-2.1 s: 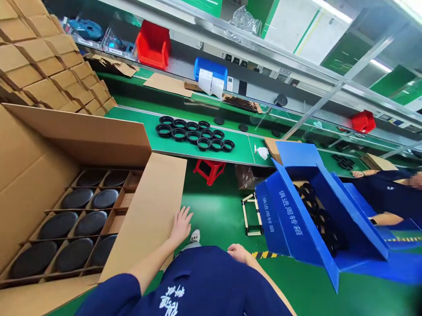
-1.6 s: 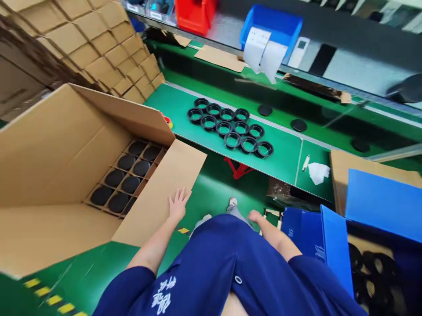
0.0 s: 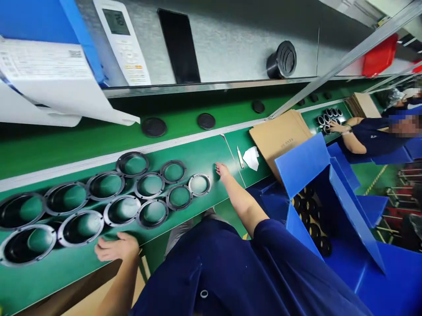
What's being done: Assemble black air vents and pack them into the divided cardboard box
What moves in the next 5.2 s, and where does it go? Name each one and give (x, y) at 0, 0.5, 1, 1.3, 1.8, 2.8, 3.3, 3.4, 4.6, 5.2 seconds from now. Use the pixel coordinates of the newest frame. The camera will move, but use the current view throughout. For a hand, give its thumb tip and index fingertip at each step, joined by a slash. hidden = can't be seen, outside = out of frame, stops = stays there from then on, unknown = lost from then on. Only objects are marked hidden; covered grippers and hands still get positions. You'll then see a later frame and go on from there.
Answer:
black round louvered vent cover: (154, 127) (154, 127) (131, 136) (108, 185) (158, 200) (184, 200) (186, 208) (192, 202) (203, 178) (203, 178)
black round louvered vent cover: (206, 121) (206, 121) (206, 121) (206, 121) (206, 121) (206, 121) (206, 121) (206, 121) hidden (161, 183)
left hand: (129, 231)/(98, 238) (119, 239)/(92, 248) (97, 218)/(93, 216) (81, 196)/(98, 182) (114, 218)/(151, 186) (146, 218)/(184, 186) (167, 202)/(187, 193) (176, 200)/(188, 193) (151, 209)/(154, 204) (137, 185)/(151, 170)

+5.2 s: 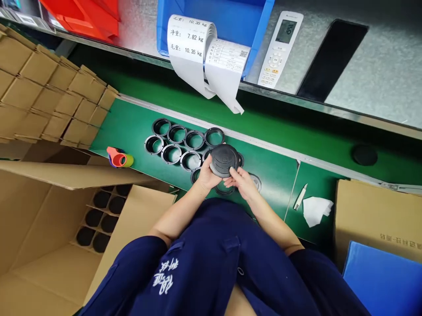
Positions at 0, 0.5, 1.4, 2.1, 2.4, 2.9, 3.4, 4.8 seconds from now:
black round louvered vent cover: (224, 161) (223, 180) (225, 172) (241, 158) (245, 161) stops
black round louvered vent cover: (364, 154) (364, 154) (364, 154) (364, 154) (364, 154) (321, 153) (270, 150) (216, 200)
left hand: (212, 152)/(225, 148) (208, 168)/(226, 168) (210, 170)/(223, 173) (198, 171)/(206, 172) (209, 164)/(216, 164) (219, 163)/(221, 161) (232, 156)/(240, 160) (211, 183)/(223, 189)
right hand: (231, 169)/(230, 171) (233, 181)/(223, 174) (218, 186)/(226, 161) (233, 155)/(240, 144) (282, 141)/(288, 138) (356, 139)/(349, 141) (286, 148)/(285, 150) (212, 220)/(213, 192)

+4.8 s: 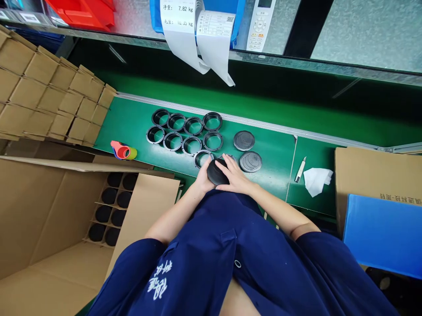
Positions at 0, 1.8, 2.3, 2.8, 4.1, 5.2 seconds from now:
black round louvered vent cover: (251, 162) (240, 164) (254, 163) hidden (142, 204) (140, 206)
black round louvered vent cover: (244, 140) (244, 140) (244, 140) (244, 140) hidden (242, 154)
black round louvered vent cover: (218, 172) (229, 171) (232, 171) (94, 238) (136, 220) (134, 223)
black vent base ring: (250, 163) (240, 166) (254, 165) hidden (142, 205) (141, 206)
black vent base ring: (244, 142) (244, 142) (244, 142) (244, 142) hidden (243, 155)
black vent base ring: hidden (228, 173) (232, 173) (98, 237) (136, 221) (135, 223)
left hand: (212, 156)/(223, 160) (237, 180)/(239, 162) (234, 185)/(234, 163) (110, 230)/(79, 238) (138, 222)/(133, 216) (211, 188)/(206, 168)
right hand: (216, 189)/(214, 164) (242, 177)/(242, 159) (249, 174)/(252, 153) unknown

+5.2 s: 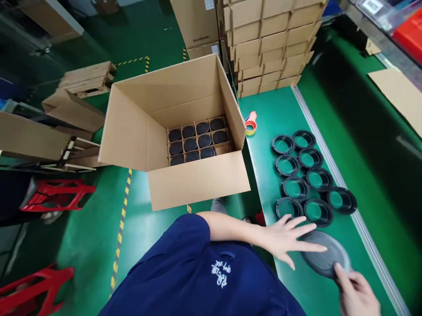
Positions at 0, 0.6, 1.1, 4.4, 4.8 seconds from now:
black round louvered vent cover: (325, 254) (216, 147) (229, 154) hidden hidden
black vent base ring: (324, 255) (217, 149) (230, 157) hidden hidden
left hand: (297, 263)/(319, 246) (217, 152)/(212, 134) (227, 156)/(227, 143) unknown
right hand: (335, 267)/(340, 276) (252, 158)/(259, 156) (252, 164)/(262, 166) outside outside

